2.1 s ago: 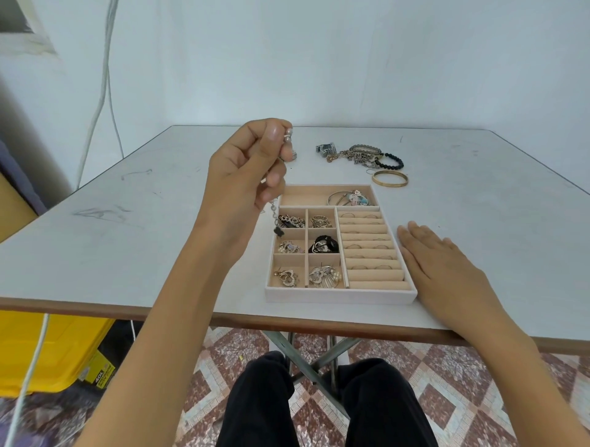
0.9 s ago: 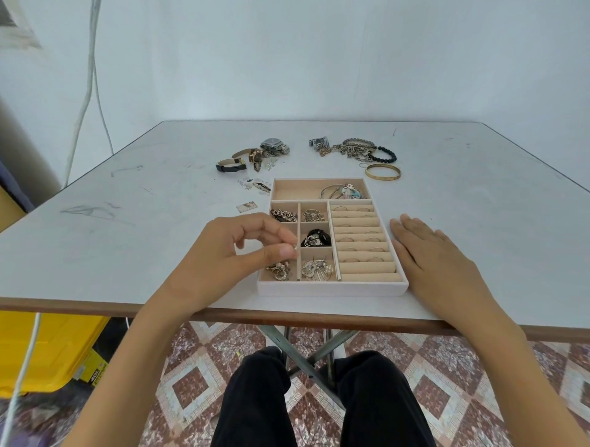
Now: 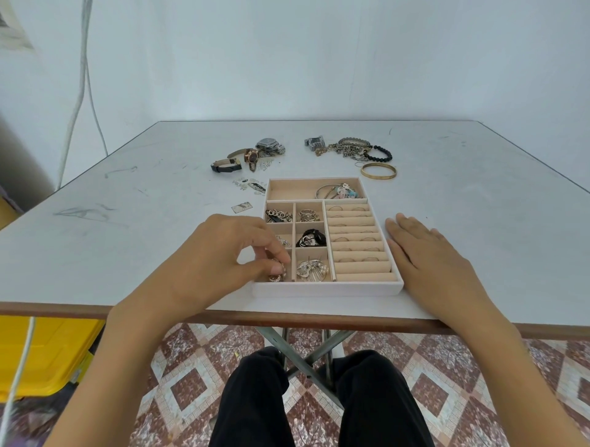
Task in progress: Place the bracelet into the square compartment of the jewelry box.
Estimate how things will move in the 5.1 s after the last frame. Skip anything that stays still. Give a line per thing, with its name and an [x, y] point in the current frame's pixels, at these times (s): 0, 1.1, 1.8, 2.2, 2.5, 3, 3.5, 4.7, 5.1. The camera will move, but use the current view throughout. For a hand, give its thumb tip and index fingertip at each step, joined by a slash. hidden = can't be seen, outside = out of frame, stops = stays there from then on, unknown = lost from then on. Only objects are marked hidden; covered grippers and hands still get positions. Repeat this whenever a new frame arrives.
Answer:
thin silver ring: [360, 160] [360, 160] [360, 160] [360, 160] hidden hidden hidden [306, 149] [310, 157]
black bead bracelet: [377, 154] [377, 154] [377, 154] [377, 154] [377, 154] [377, 154] [376, 153] [394, 141] [373, 138]
left hand: [286, 268]/[293, 262] [285, 265]/[295, 263] [309, 220]/[312, 219] [330, 180]/[335, 183] [353, 166]/[359, 168] [351, 160]/[360, 163] [348, 166]/[351, 161] [310, 148]/[303, 147] [312, 156]/[305, 153]
right hand: [389, 236]/[385, 211] [389, 236]/[385, 211] [388, 234]/[385, 207] [382, 223]/[381, 218] [379, 204]/[391, 216] [393, 214]/[388, 215] [369, 155]/[394, 152] [399, 147]/[397, 146] [366, 142]/[361, 138]

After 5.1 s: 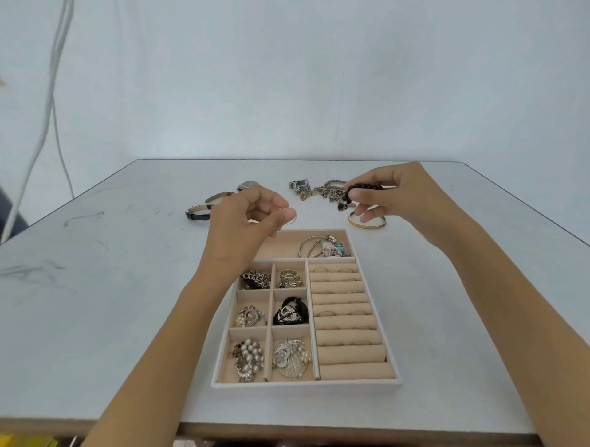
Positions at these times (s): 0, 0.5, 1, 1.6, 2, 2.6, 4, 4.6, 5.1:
thin silver ring: [289, 217] [257, 224] [253, 222] [250, 221] [251, 220] [255, 222] [347, 310] [378, 354] hidden
black bead bracelet: [360, 191] [313, 222] [272, 270] [255, 283] [248, 301] [249, 316] hidden [252, 300] [252, 300]
left hand: [293, 211]/[286, 207] [260, 214]/[253, 213] [255, 213]/[248, 212] [252, 212]/[245, 210] [251, 213]/[243, 210] [255, 215]/[246, 214] [348, 307]/[355, 298] [377, 354]/[384, 351] [378, 353]/[385, 351]
right hand: [352, 195]/[347, 190] [303, 231]/[299, 224] [267, 283]/[258, 278] [253, 283]/[231, 286] [236, 305]/[237, 291] [248, 304]/[234, 307] [391, 298]/[388, 263] stops

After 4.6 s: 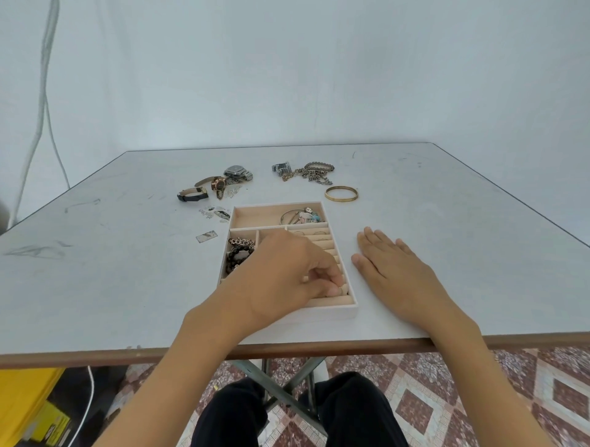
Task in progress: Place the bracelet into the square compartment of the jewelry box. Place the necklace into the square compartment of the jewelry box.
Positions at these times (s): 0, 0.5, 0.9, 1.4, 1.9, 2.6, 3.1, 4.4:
silver chain necklace: [314, 176] [314, 176] [314, 176] [314, 176] [314, 176] [314, 176] [311, 173] [259, 122]
left hand: [339, 288]/[345, 286] [340, 287]/[346, 285] [335, 288]/[344, 294] [335, 288]/[347, 292] [256, 214]/[263, 211] [213, 223]/[224, 220] [213, 220]/[226, 217] [252, 134]/[295, 157]
right hand: [356, 252]/[358, 227] [357, 252]/[357, 226] [357, 253]/[358, 226] [357, 252]/[358, 226] [356, 253]/[356, 226] [345, 195]/[347, 200] [328, 177]/[329, 171] [260, 63]/[259, 68]

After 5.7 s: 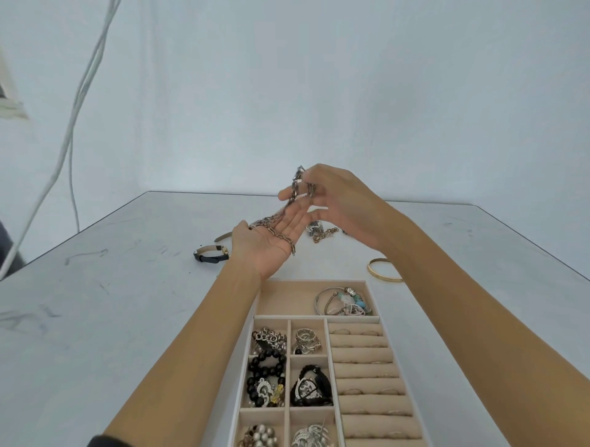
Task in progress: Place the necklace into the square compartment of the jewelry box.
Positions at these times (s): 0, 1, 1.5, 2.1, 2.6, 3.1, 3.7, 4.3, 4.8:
silver chain necklace: [283, 214] [306, 244] [308, 246] [327, 253] [340, 272] [342, 280] [339, 281] [338, 291] [340, 298]
left hand: [250, 217]/[300, 210] [296, 199]/[342, 222] [308, 201]/[323, 220] [334, 202]/[335, 224] [366, 239]/[371, 264] [372, 263]/[374, 290] [361, 257]/[374, 276] [349, 277]/[345, 280] [328, 292]/[347, 288]
right hand: [302, 179]/[298, 187] [311, 225]/[309, 224] [299, 220]/[308, 202] [370, 243]/[354, 247] [370, 260]/[353, 262] [370, 263]/[353, 267] stops

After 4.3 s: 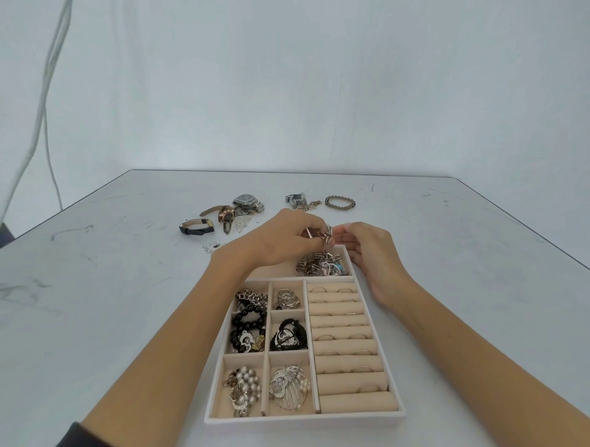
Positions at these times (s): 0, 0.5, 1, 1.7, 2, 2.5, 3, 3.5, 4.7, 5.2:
gold bangle: [365, 236] [365, 236] [365, 236] [365, 236] [365, 236] [365, 236] [361, 234] [362, 233] [357, 231] [322, 252]
gray-brown bead bracelet: [340, 202] [340, 202] [340, 202] [340, 202] [340, 202] [340, 202] [347, 203] [337, 205] [236, 248] [226, 254]
left hand: [327, 242]/[324, 246] [308, 257]/[326, 253] [300, 273]/[311, 252] [298, 259]/[311, 240] [275, 227]/[283, 222] [294, 218]/[303, 216] [326, 200]/[342, 194] [324, 200]/[325, 204] [229, 214]/[244, 224] [225, 216]/[236, 226]
right hand: [346, 230]/[331, 232] [345, 231]/[330, 233] [345, 232]/[329, 234] [351, 227]/[335, 228] [384, 208]/[369, 208] [347, 235]/[364, 217] [350, 233]/[359, 226] [349, 233]/[360, 225] [342, 229]/[354, 215] [301, 252]/[318, 238]

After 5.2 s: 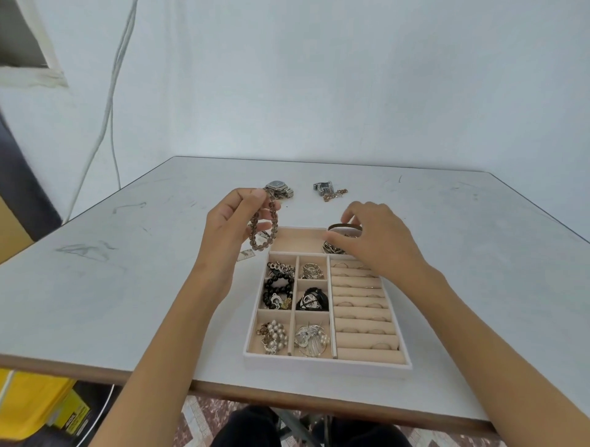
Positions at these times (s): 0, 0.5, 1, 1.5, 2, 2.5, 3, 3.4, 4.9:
gold bangle: [346, 229] [344, 241] [345, 249] stops
gray-brown bead bracelet: [264, 224] [265, 225] [268, 231] [282, 235] [284, 274] [308, 325] [313, 336] [313, 334] [311, 344]
left hand: [262, 194]/[271, 203] [265, 195]/[273, 204] [271, 199]/[276, 208] [290, 209]/[291, 212] [294, 228]/[297, 235] [322, 280]/[341, 297] [331, 300]/[345, 304] [327, 309]/[331, 300] [322, 322]/[328, 318]
right hand: [326, 232]/[343, 221] [318, 237]/[339, 222] [351, 218]/[355, 213] [393, 273]/[397, 249] stops

